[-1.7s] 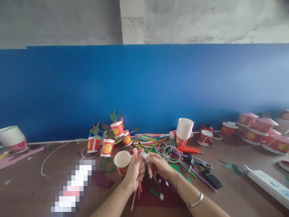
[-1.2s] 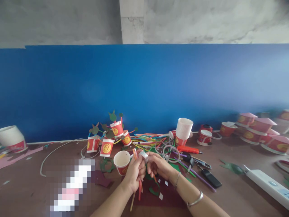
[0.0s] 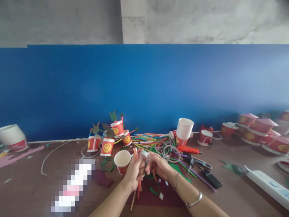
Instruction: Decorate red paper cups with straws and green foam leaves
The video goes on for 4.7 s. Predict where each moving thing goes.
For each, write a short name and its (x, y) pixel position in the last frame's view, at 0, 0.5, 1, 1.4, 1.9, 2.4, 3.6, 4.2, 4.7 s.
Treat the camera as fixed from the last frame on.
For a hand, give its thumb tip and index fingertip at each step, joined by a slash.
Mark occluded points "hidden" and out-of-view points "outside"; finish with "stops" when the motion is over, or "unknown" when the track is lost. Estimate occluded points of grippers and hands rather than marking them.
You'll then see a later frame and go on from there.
right hand: (147, 155)/(147, 159) (147, 154)/(146, 158) (147, 156)/(146, 160) (147, 159)/(146, 159) (147, 157)/(146, 159) (149, 161)/(147, 160) (146, 160)/(146, 160) (150, 162)/(147, 161) (149, 163)/(147, 160)

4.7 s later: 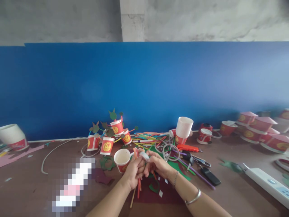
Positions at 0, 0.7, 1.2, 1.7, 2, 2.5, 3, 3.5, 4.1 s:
bundle of red and orange straws: (137, 174) (138, 172) (137, 171) (138, 168) (138, 168) (136, 168) (137, 168) (137, 167) (141, 172)
roll of clear tape: (145, 157) (150, 153) (152, 158) (152, 158) (152, 158) (151, 158) (152, 158) (152, 158) (156, 155)
left hand: (143, 154)/(143, 152) (146, 154)/(145, 149) (150, 156)/(148, 157) (148, 156)/(148, 160) (148, 157)/(147, 161) (147, 155)/(146, 153) (147, 155)/(147, 159) (147, 155)/(147, 160) (147, 156)/(151, 161)
right hand: (148, 161)/(146, 158) (147, 155)/(147, 157) (151, 160)/(154, 164) (149, 163)/(153, 164) (149, 162)/(152, 164) (149, 160)/(154, 163) (152, 163)/(150, 158) (151, 159)/(148, 157) (154, 150)/(153, 153)

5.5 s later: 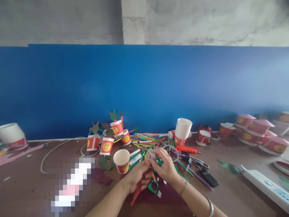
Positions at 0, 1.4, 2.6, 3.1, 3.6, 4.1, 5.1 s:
left hand: (151, 160)/(150, 167) (149, 156)/(147, 166) (149, 159)/(152, 164) (149, 159)/(150, 165) (147, 154)/(147, 162) (148, 155)/(147, 163) (158, 168)/(153, 182)
right hand: (152, 159)/(150, 153) (153, 152)/(150, 156) (149, 158)/(149, 163) (149, 156)/(151, 164) (151, 158)/(148, 148) (151, 159)/(148, 154) (151, 157)/(147, 150)

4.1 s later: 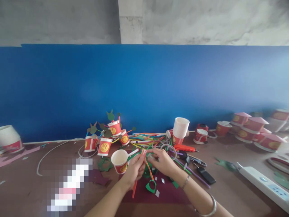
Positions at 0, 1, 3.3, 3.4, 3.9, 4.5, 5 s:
bundle of red and orange straws: (139, 172) (140, 182) hidden (136, 177) stops
left hand: (145, 155)/(145, 163) (156, 168)/(151, 181) unknown

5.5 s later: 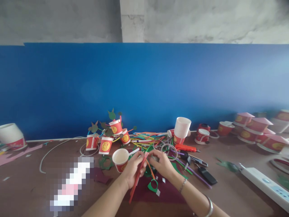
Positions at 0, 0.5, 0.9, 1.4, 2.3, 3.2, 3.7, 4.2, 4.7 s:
bundle of red and orange straws: (138, 176) (136, 171) (135, 170) (134, 174) (133, 169) (135, 171) (135, 170) (138, 174) (140, 174)
left hand: (146, 154)/(143, 159) (147, 155)/(145, 155) (146, 158)/(148, 164) (145, 170)/(149, 165) (144, 162)/(144, 166) (147, 164)/(146, 167) (145, 160)/(143, 168) (148, 156)/(148, 162) (149, 153)/(149, 158)
right hand: (150, 158)/(147, 159) (148, 156)/(150, 160) (147, 157)/(150, 162) (150, 153)/(153, 162) (148, 160)/(152, 167) (151, 155)/(151, 163) (152, 161)/(156, 169) (151, 161)/(153, 165) (151, 159)/(151, 162)

